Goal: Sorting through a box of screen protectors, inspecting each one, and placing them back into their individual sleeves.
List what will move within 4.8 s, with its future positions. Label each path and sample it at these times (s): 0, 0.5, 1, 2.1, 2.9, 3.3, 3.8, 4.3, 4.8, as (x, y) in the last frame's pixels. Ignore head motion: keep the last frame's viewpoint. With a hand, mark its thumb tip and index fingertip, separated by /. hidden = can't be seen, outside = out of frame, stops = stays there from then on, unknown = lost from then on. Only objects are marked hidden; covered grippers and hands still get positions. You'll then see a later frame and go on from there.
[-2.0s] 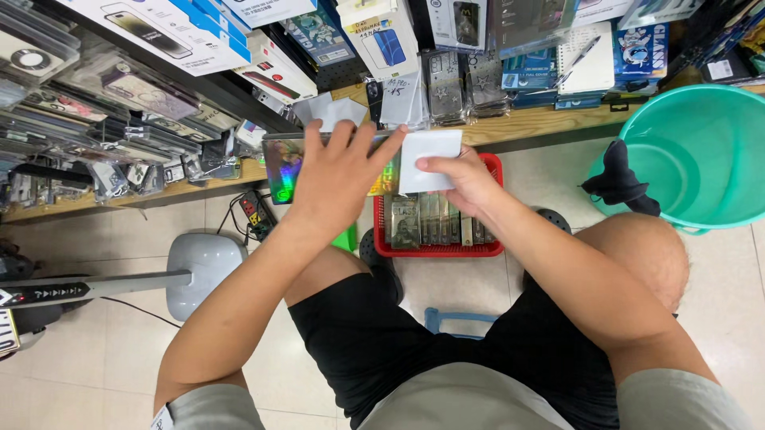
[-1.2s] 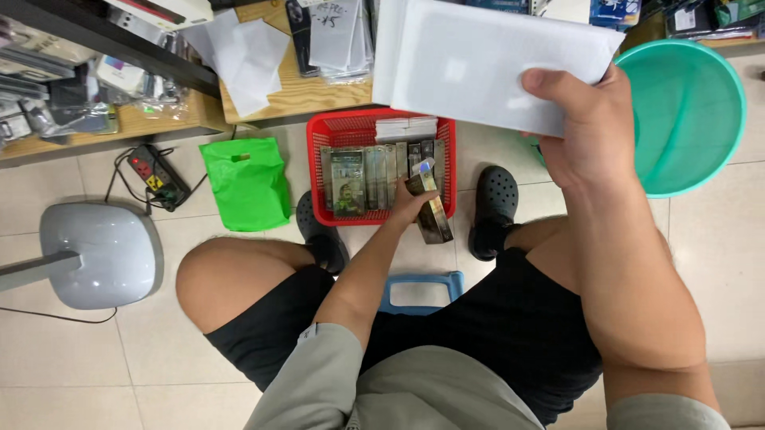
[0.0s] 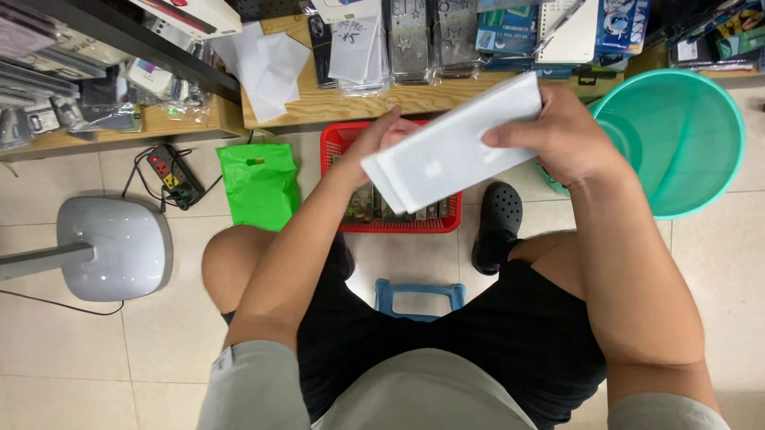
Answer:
stack of white sleeved screen protectors: (454, 143) (346, 214) (306, 214) (199, 188) (184, 189) (194, 185) (16, 239) (180, 208) (343, 195)
single white sleeve: hidden hidden hidden hidden hidden hidden (417, 120) (427, 113) (439, 126)
left hand: (397, 108)/(422, 133) (401, 175)/(454, 184) (384, 177)/(435, 167) (348, 154)/(349, 131) (318, 143)/(341, 135) (344, 143)/(351, 134) (343, 127)/(333, 125) (334, 129)/(328, 113) (348, 178)/(341, 173)
right hand: (488, 143)/(493, 116) (424, 134)/(420, 92) (407, 156)/(405, 125) (402, 150)/(408, 138) (410, 142)/(413, 130) (412, 138)/(416, 126) (414, 119)/(419, 115) (428, 110)/(431, 101) (447, 126)/(447, 110)

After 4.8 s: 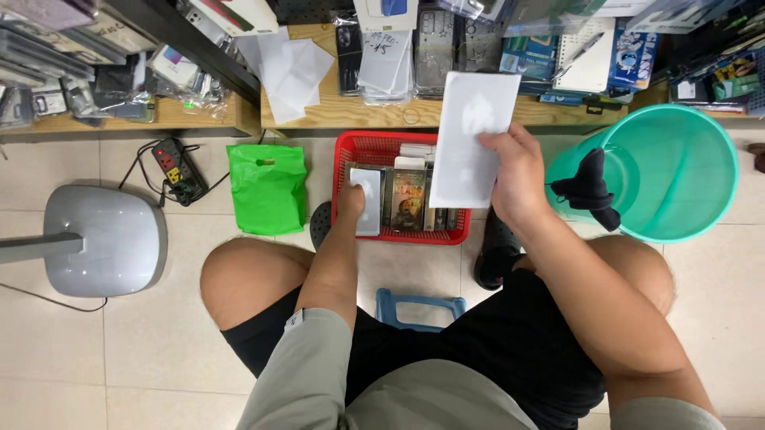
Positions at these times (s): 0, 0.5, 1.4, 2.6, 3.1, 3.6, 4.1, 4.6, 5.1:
single white sleeve: (473, 140) (467, 132) (392, 160) (440, 257) (452, 268) (445, 270) (425, 296) (390, 197) (386, 200)
black gorilla-print screen protector: hidden hidden (388, 89) (472, 188) (526, 148) (478, 174) (440, 219) (415, 191) (415, 191)
left hand: (358, 185)/(350, 181) (364, 132)/(362, 135) (344, 114)/(433, 115) (417, 188)/(472, 203) (433, 205)/(511, 245) (425, 178)/(507, 201) (403, 152)/(479, 185) (378, 146)/(438, 153) (382, 142)/(442, 149)
right hand: (482, 140)/(481, 125) (474, 130)/(470, 114) (398, 210)/(396, 206) (526, 221)/(445, 146) (607, 109)/(550, 49) (543, 119)/(488, 74) (492, 167)/(428, 140) (460, 188)/(466, 97) (445, 205)/(440, 122)

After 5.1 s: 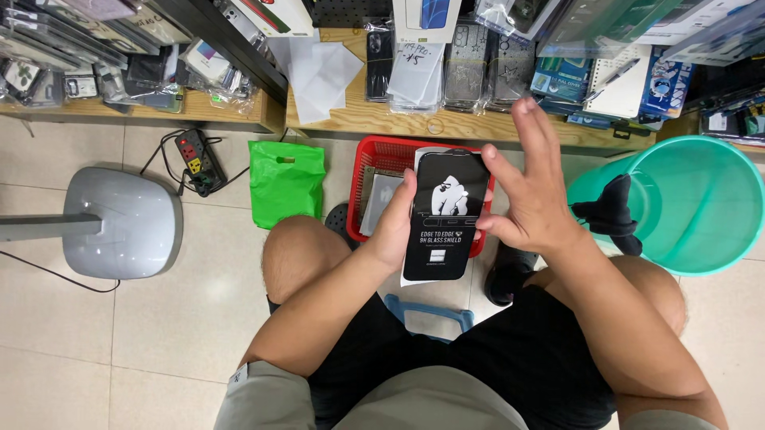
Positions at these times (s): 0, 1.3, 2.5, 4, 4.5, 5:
single white sleeve: (415, 221) (414, 269) (430, 217) (400, 257) (416, 271) (401, 255)
black gorilla-print screen protector: (446, 215) (428, 193) (450, 210) (410, 176) (445, 206) (412, 175)
left hand: (417, 163)/(476, 175) (390, 149)/(465, 160) (422, 180)/(451, 151) (361, 131)/(436, 129) (407, 165)/(467, 170) (360, 135)/(443, 136)
right hand: (475, 232)/(480, 150) (437, 300)/(413, 250) (443, 232)/(440, 161) (411, 297)/(389, 255) (465, 218)/(468, 144) (413, 296)/(393, 244)

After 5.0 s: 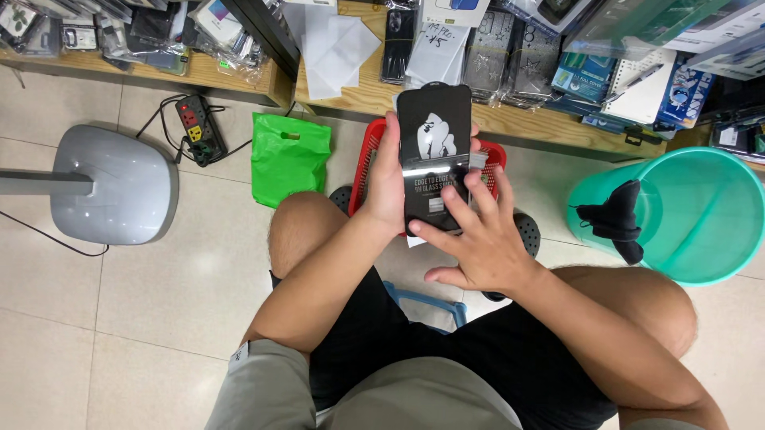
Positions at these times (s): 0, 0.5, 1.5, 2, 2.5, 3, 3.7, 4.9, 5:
single white sleeve: (416, 239) (429, 238) (427, 226) (429, 240) (442, 256) (440, 261) (437, 202) (441, 187) (443, 189)
black gorilla-print screen protector: (435, 158) (436, 154) (417, 143) (438, 158) (464, 187) (474, 201) (467, 198) (567, 205) (568, 208)
left hand: (386, 111)/(472, 120) (390, 113)/(460, 116) (370, 98)/(448, 101) (394, 106)/(474, 120) (432, 136)/(500, 151) (445, 158)/(491, 165) (441, 158)/(498, 166) (426, 135)/(452, 134) (429, 137)/(462, 138)
right hand: (423, 282)/(408, 228) (425, 274)/(408, 218) (465, 271)/(451, 218) (465, 286)/(448, 230) (468, 249)/(454, 182) (450, 247)/(441, 184) (500, 205)/(511, 124) (647, 141)/(554, 121) (649, 146)/(559, 131)

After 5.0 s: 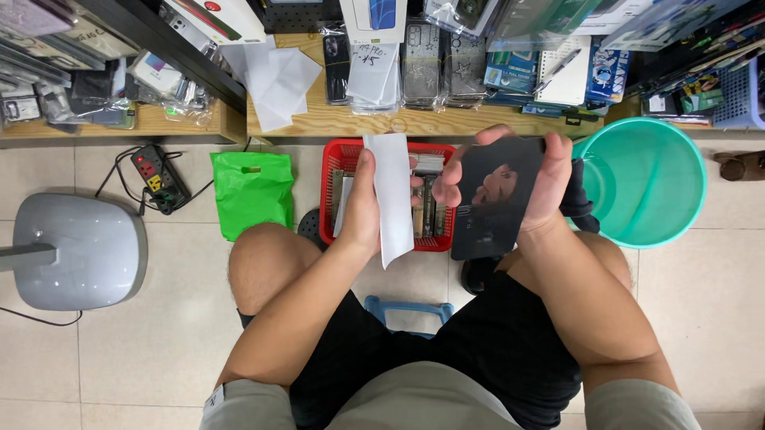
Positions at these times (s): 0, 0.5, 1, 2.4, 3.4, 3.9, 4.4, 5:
single white sleeve: (391, 198) (391, 197) (387, 197) (423, 242) (420, 282) (421, 259) (426, 240) (415, 274)
black gorilla-print screen protector: (497, 198) (494, 191) (486, 175) (446, 173) (447, 208) (457, 194) (469, 176) (425, 200)
left hand: (366, 153)/(401, 148) (358, 150)/(408, 148) (356, 150)/(402, 147) (432, 178)/(453, 161) (407, 193)/(471, 184) (403, 176)/(449, 179) (403, 180)/(454, 179) (388, 158)/(461, 182)
right hand: (553, 131)/(474, 130) (550, 120)/(490, 107) (529, 110)/(477, 91) (459, 116)/(461, 102) (495, 118)/(437, 131) (513, 104)/(440, 115) (519, 88)/(461, 107) (504, 141)/(442, 92)

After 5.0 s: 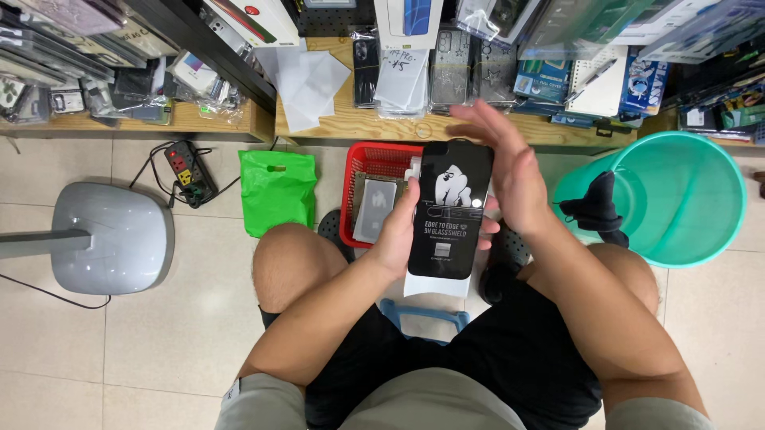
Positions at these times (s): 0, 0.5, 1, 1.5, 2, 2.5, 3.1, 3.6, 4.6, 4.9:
single white sleeve: (438, 283) (421, 268) (400, 250) (419, 275) (395, 263) (420, 278) (406, 257) (396, 261) (418, 218) (433, 206)
black gorilla-print screen protector: (451, 209) (423, 189) (387, 167) (437, 204) (399, 181) (441, 215) (418, 187) (393, 179) (441, 211) (450, 203)
left hand: (416, 166)/(489, 193) (387, 158)/(443, 155) (337, 149)/(420, 146) (400, 171)/(466, 185) (351, 152)/(426, 155) (423, 196)/(466, 189) (387, 153)/(444, 156) (360, 150)/(417, 143) (427, 208)/(448, 172) (431, 217)/(454, 170)
right hand: (537, 154)/(475, 102) (459, 227)/(436, 151) (435, 298)/(406, 242) (471, 214)/(471, 133) (417, 294)/(389, 245) (450, 222)/(450, 149) (409, 290)/(388, 236) (411, 299)/(385, 254) (451, 240)/(447, 164) (471, 217)/(477, 140)

